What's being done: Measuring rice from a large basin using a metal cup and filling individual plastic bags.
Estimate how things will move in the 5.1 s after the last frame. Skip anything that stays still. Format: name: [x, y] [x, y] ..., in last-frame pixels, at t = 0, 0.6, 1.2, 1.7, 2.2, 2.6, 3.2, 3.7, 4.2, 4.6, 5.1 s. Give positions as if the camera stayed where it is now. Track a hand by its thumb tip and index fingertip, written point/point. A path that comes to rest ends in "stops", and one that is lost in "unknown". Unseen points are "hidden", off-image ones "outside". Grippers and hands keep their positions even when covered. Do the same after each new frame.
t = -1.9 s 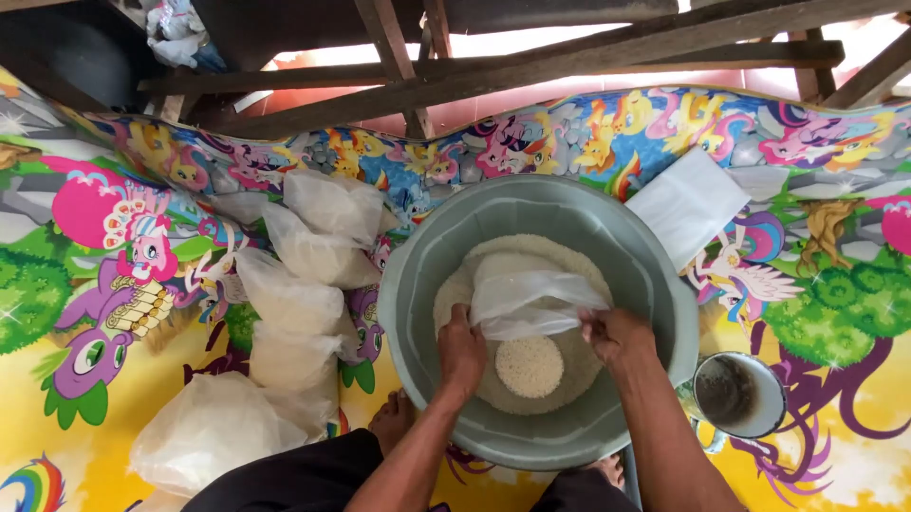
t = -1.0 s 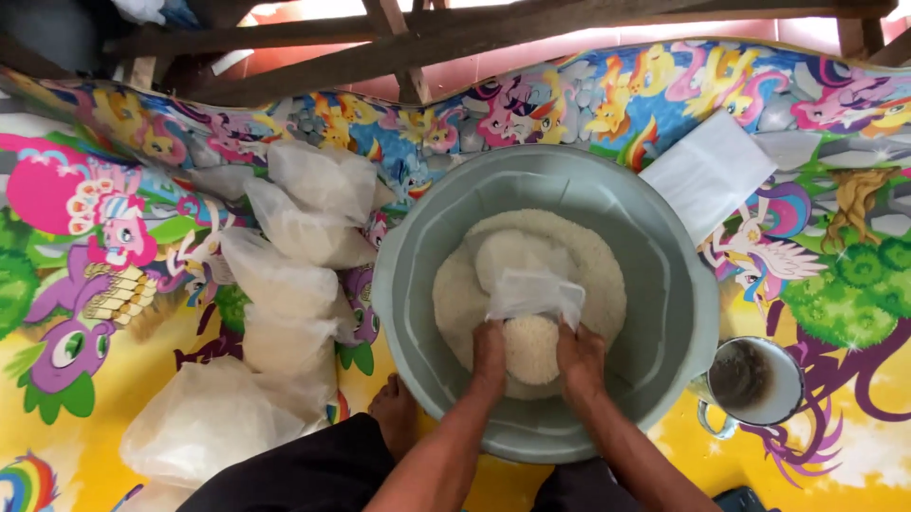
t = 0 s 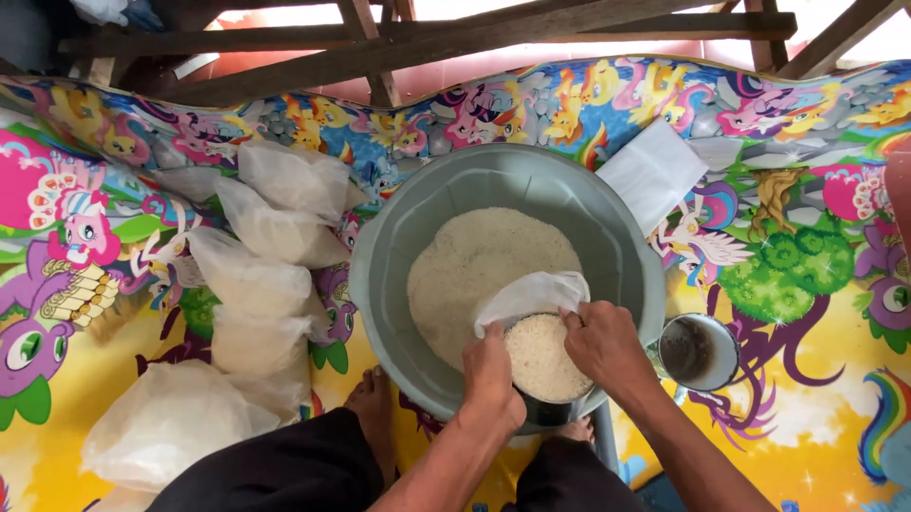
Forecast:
metal measuring cup: [548, 367] [519, 363] [518, 363] [552, 361] [548, 364] [545, 361] [571, 332] [591, 324] [603, 310] [623, 305] [619, 293]
translucent plastic rice bag: [531, 296] [513, 300] [506, 294] [507, 295] [512, 294] [512, 286] [510, 290] [515, 313] [522, 292] [525, 300] [525, 300]
left hand: [493, 330]/[517, 333] [470, 328]/[490, 345] [448, 316]/[481, 309] [487, 325]/[523, 318] [495, 332]/[520, 323] [498, 307]/[496, 306] [498, 313]/[508, 317] [497, 301]/[473, 267] [508, 239]/[506, 246] [479, 257]/[475, 248] [582, 381]/[573, 366]
right hand: [566, 313]/[582, 333] [557, 324]/[557, 343] [560, 313]/[538, 330] [567, 297]/[574, 317] [562, 307]/[579, 338] [528, 318]/[572, 344] [572, 310]/[607, 312] [563, 305]/[624, 288] [577, 305]/[636, 283] [580, 279]/[646, 262] [603, 283]/[641, 260]

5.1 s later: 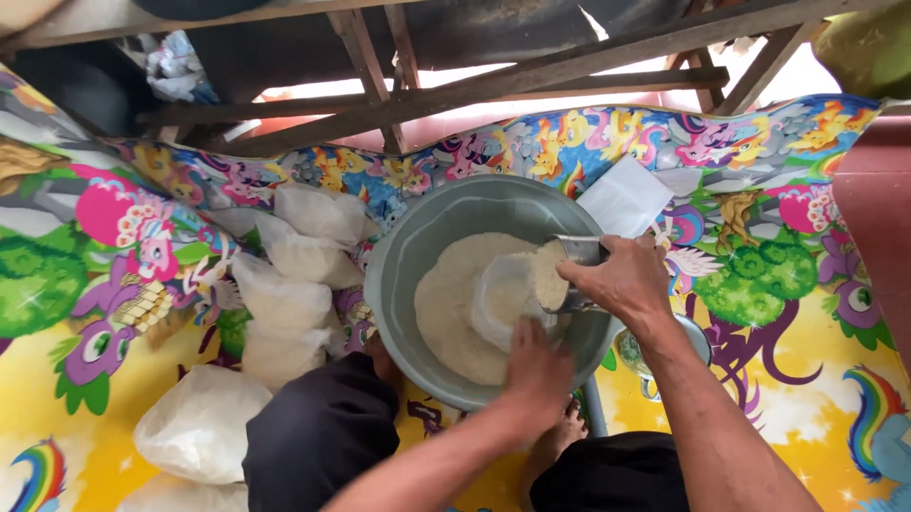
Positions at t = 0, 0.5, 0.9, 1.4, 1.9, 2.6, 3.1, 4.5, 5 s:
metal measuring cup: [575, 274] [564, 276] [573, 272] [575, 275] [581, 269] [584, 262] [580, 253] [572, 241] [573, 237]
left hand: [562, 369]/[554, 358] [566, 323]/[567, 321] [561, 349]/[569, 343] [387, 273]/[395, 276] [415, 251]/[422, 251] [405, 254]/[407, 249] [412, 256]/[414, 253] [396, 252]/[397, 258] [395, 252]/[395, 259]
right hand: [564, 271]/[596, 257] [543, 264]/[596, 246] [553, 265]/[606, 242] [554, 277]/[601, 247] [563, 271]/[614, 238] [556, 262]/[607, 230] [550, 260]/[606, 222] [538, 251]/[593, 208] [540, 248]/[598, 206]

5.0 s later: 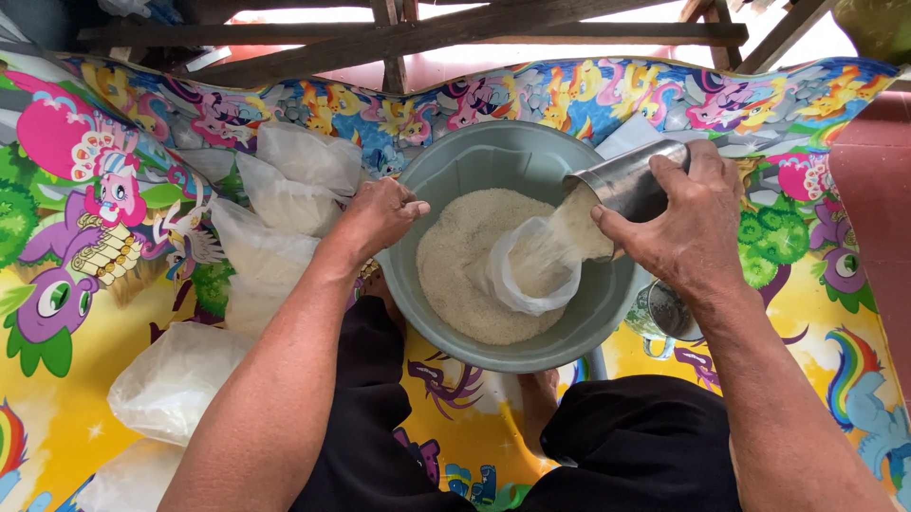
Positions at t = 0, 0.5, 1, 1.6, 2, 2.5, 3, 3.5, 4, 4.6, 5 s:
metal measuring cup: [626, 195] [631, 193] [629, 190] [627, 188] [626, 185] [625, 183] [626, 180] [627, 177] stops

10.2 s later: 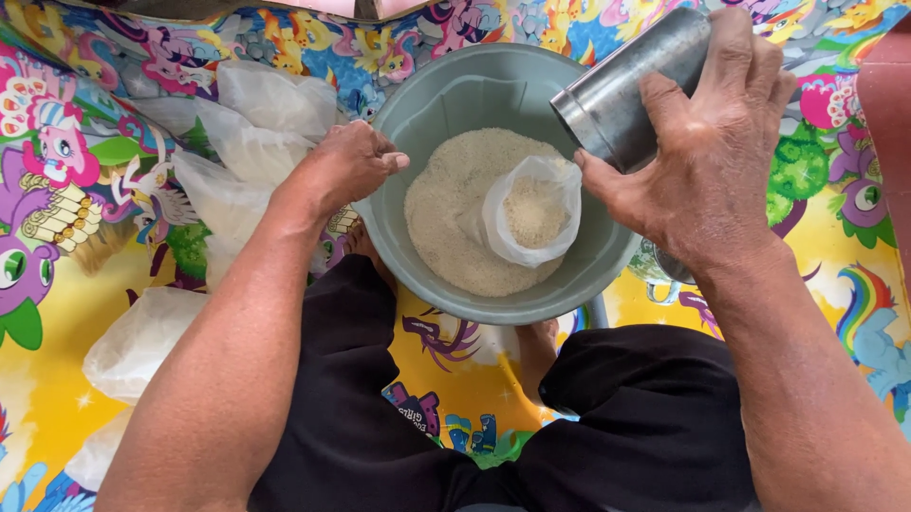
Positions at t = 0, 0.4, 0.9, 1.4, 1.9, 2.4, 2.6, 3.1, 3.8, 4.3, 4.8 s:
metal measuring cup: [635, 94] [634, 93] [644, 90] [644, 90] [617, 98] [630, 85] [651, 73] [637, 87] [633, 77] [742, 305] [682, 328]
left hand: [402, 163]/[395, 158] [402, 159]/[395, 156] [403, 158]/[397, 156] [409, 156]/[401, 154] [418, 159]/[414, 155] [444, 123]/[442, 151] [469, 67]/[489, 121] [543, 70]/[580, 110] [517, 41]/[544, 84] [415, 109]/[415, 106] [421, 117]/[419, 119]
right hand: [586, 150]/[640, 79] [587, 150]/[642, 78] [593, 153]/[652, 76] [589, 152]/[655, 88] [565, 153]/[612, 90] [574, 163]/[615, 98] [579, 129]/[635, 67] [577, 156]/[591, 113] [592, 172]/[635, 77] [753, 359]/[766, 335] [710, 348]/[697, 352]

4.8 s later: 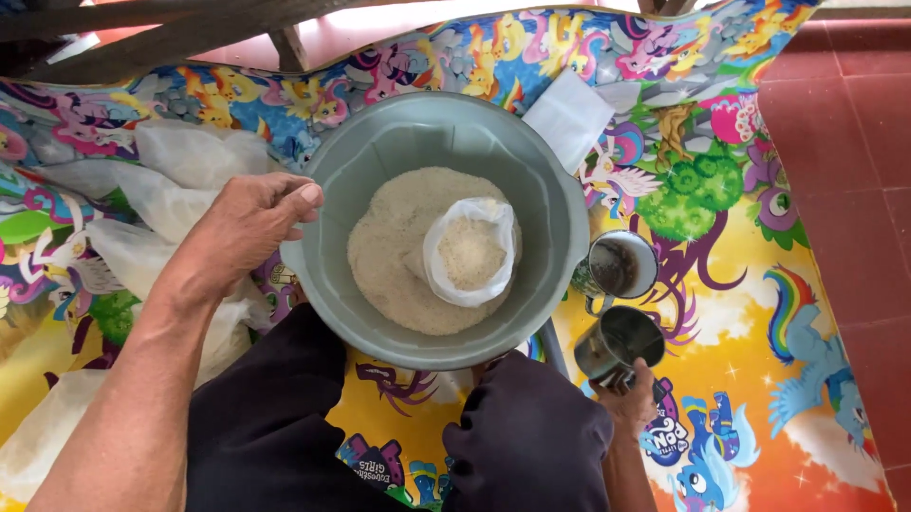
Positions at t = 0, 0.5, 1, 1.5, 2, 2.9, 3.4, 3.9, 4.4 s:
metal measuring cup: [621, 347] [595, 335] [611, 333] stops
translucent plastic rice bag: [468, 252] [468, 252] [465, 262] [471, 263] [471, 274] [475, 274] [481, 267] [463, 259] [457, 247]
left hand: [317, 195]/[321, 191] [323, 211]/[325, 217] [432, 234]/[411, 236] [425, 233]/[420, 234] [420, 256]/[424, 255] [428, 237]/[429, 259] [427, 259]/[427, 256] [382, 214]/[389, 216] [386, 215]/[394, 212]
right hand: [646, 366]/[638, 369] [601, 365]/[598, 369] [491, 233]/[500, 236] [517, 226]/[516, 250] [511, 231]/[507, 234] [514, 247]/[509, 242] [537, 243]/[537, 232] [545, 243]/[533, 241] [538, 206]/[535, 203]

